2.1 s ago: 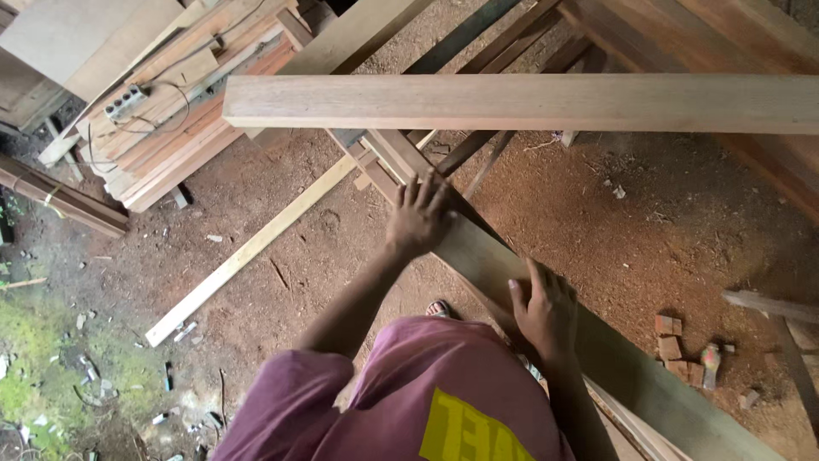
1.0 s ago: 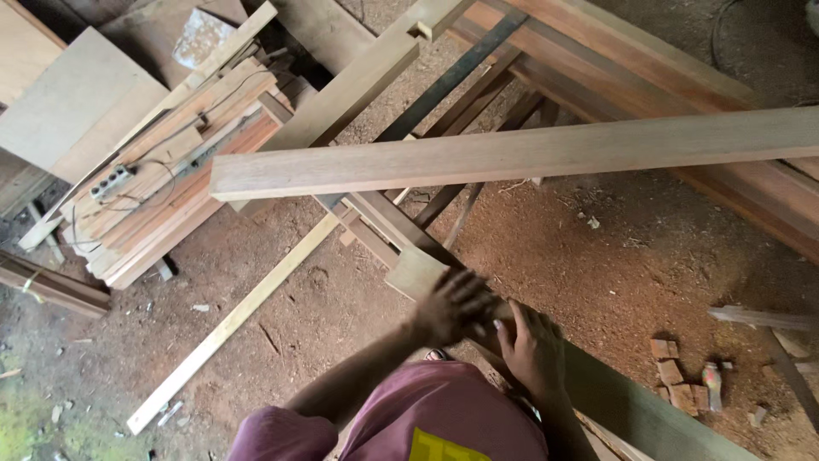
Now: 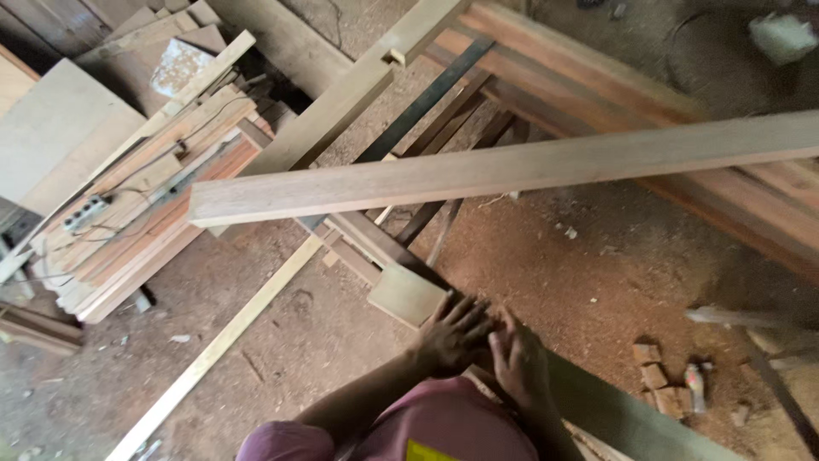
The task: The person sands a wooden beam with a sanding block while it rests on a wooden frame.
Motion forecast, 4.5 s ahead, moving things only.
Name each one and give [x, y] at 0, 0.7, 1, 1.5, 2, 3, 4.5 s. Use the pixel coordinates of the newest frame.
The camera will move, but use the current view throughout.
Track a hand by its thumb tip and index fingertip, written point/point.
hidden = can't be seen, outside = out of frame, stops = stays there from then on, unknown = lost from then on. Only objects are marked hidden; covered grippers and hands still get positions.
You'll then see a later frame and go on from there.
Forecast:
sanding block with sandpaper: [473, 330] [468, 318] [436, 297] [496, 326] [546, 354] [577, 370] outside
left hand: [457, 308]/[468, 292] [475, 317]/[491, 302] [472, 311]/[470, 277] [488, 319]/[486, 277] [420, 292]/[393, 251] [464, 297]/[454, 265] [582, 418]/[601, 390]
right hand: [496, 333]/[504, 309] [523, 337]/[539, 303] [527, 338]/[541, 302] [476, 332]/[504, 294] [500, 334]/[537, 304] [520, 339]/[568, 322] outside/[676, 454]

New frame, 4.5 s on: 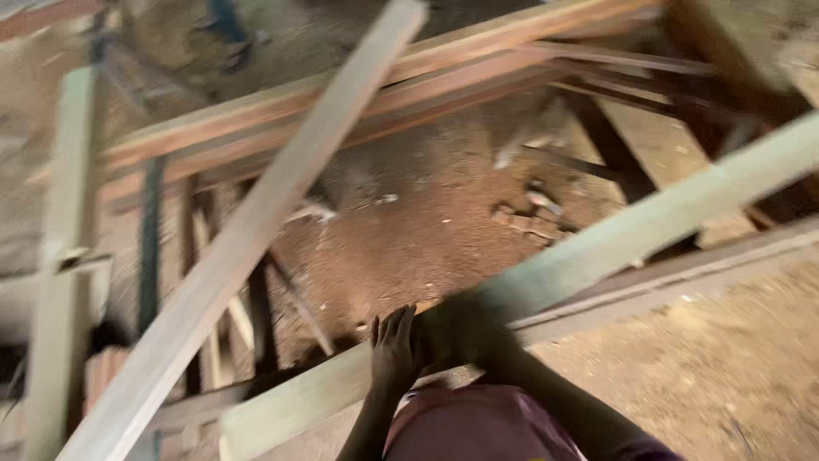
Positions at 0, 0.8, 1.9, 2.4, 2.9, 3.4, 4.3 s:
sanding block with sandpaper: [463, 323] [697, 199] [701, 214] [808, 129] hidden hidden hidden
left hand: [419, 331]/[409, 302] [601, 281]/[588, 241] [683, 259]/[648, 218] [727, 207]/[698, 177] [767, 188]/[736, 158] [750, 195]/[746, 159] [791, 167]/[768, 131]
right hand: [463, 332]/[465, 291] [655, 216]/[672, 188] [705, 222]/[693, 192] [772, 144]/[787, 110] [732, 150]/[743, 115] [759, 134]/[762, 98] [784, 131]/[794, 100]

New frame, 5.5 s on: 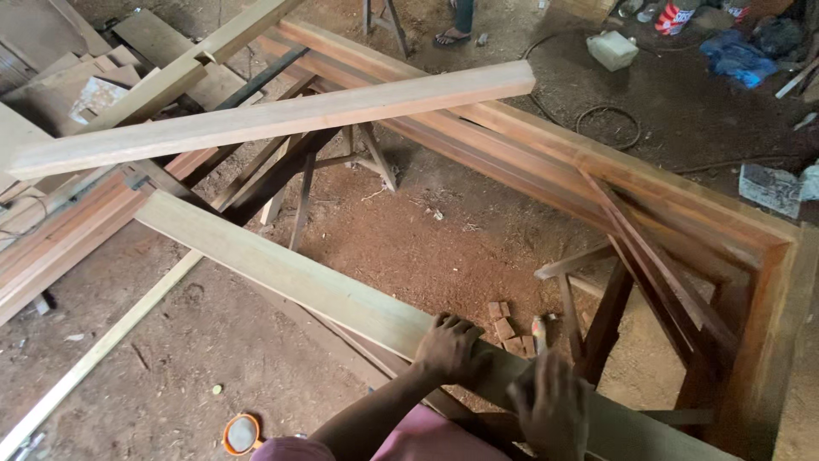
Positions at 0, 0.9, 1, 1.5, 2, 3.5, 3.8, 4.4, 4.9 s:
sanding block with sandpaper: [550, 389] [534, 391] [502, 386] [500, 391] [549, 387] [630, 450] [554, 431] outside outside
left hand: [488, 357]/[479, 331] [481, 351]/[481, 337] [482, 350]/[481, 337] [482, 351]/[481, 340] [483, 355]/[483, 344] [483, 365]/[483, 355] [522, 401]/[546, 373] outside/[606, 432] outside/[631, 443]
right hand: [507, 388]/[540, 357] [478, 416]/[523, 361] [473, 430]/[493, 371] [464, 438]/[492, 377] [496, 399]/[537, 365] [573, 438]/[611, 409] outside/[552, 419] outside outside

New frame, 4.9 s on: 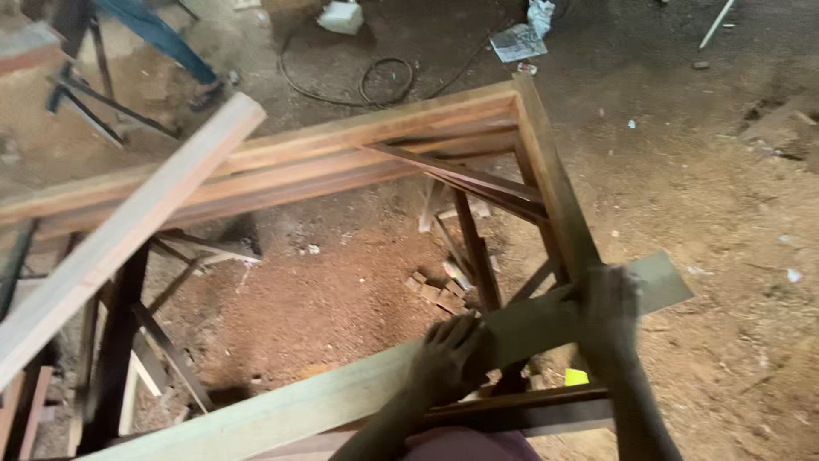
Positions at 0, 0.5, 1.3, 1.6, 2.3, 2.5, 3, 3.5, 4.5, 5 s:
sanding block with sandpaper: [607, 297] [636, 289] [584, 301] [509, 314] [344, 392] [326, 409] [320, 404] [323, 393] [187, 435] outside
left hand: [485, 382]/[479, 323] [512, 351]/[527, 315] [484, 343]/[497, 305] [432, 388]/[398, 338] [333, 442]/[312, 390] [357, 459]/[323, 394] [342, 435]/[322, 383] [340, 422]/[332, 379] [191, 451]/[189, 416] outside/[79, 456]
right hand: [566, 313]/[582, 285] [599, 307]/[611, 281] [568, 323]/[564, 294] [469, 343]/[495, 297] [336, 428]/[341, 369] [326, 419]/[331, 360] [395, 350]/[419, 314] [365, 324]/[384, 320] [268, 378]/[282, 371] [192, 420]/[204, 397]

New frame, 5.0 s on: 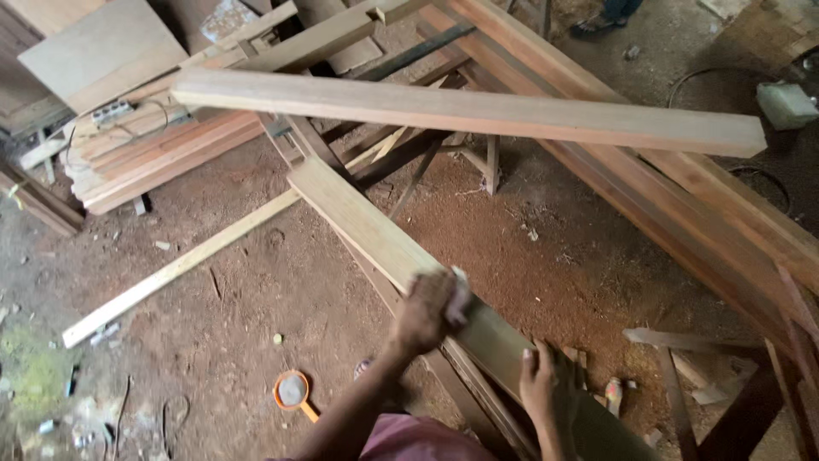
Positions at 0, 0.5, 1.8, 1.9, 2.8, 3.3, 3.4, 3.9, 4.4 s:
sanding block with sandpaper: [453, 297] [396, 251] [380, 206] [388, 219] [365, 192] [324, 152] [325, 153] [358, 179] [362, 184]
left hand: [472, 322]/[464, 284] [413, 272]/[408, 232] [383, 224]/[375, 195] [388, 234]/[386, 205] [364, 195]/[364, 168] [336, 174]/[335, 153] [332, 169]/[325, 148] [354, 180]/[352, 159] [355, 194]/[361, 164]
right hand: [528, 350]/[539, 340] [490, 317]/[503, 317] [410, 233]/[413, 227] [395, 237]/[406, 200] [376, 252]/[393, 203] [372, 243]/[389, 196] [373, 240]/[387, 193] [375, 244]/[391, 197] [374, 247]/[392, 198]

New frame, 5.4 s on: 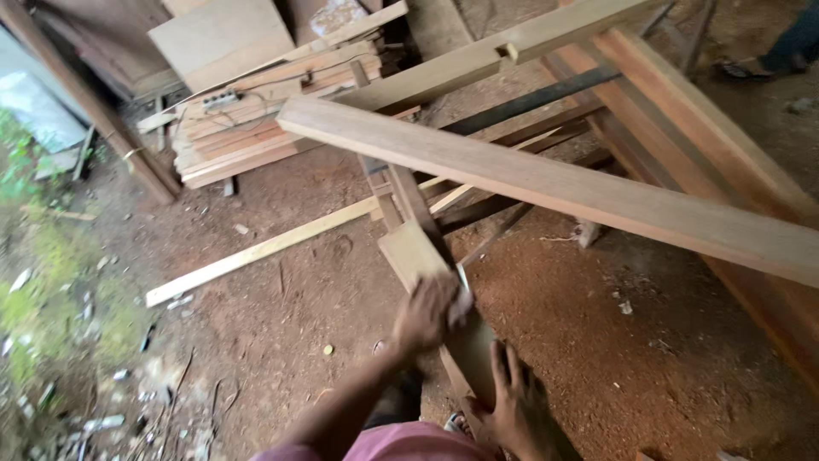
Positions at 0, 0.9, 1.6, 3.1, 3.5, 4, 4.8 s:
sanding block with sandpaper: [458, 297] [477, 328] [462, 320] [440, 292] [426, 299] [419, 288] [419, 379]
left hand: [464, 315]/[460, 277] [464, 344]/[474, 313] [451, 329]/[461, 286] [430, 310]/[438, 271] [418, 339]/[435, 272] [358, 293]/[387, 240] [363, 349]/[401, 303]
right hand: [463, 399]/[498, 335] [463, 398]/[496, 337] [443, 367]/[476, 319] [438, 354]/[471, 303] [405, 338]/[453, 293] [363, 284]/[414, 257] [397, 358]/[416, 356]

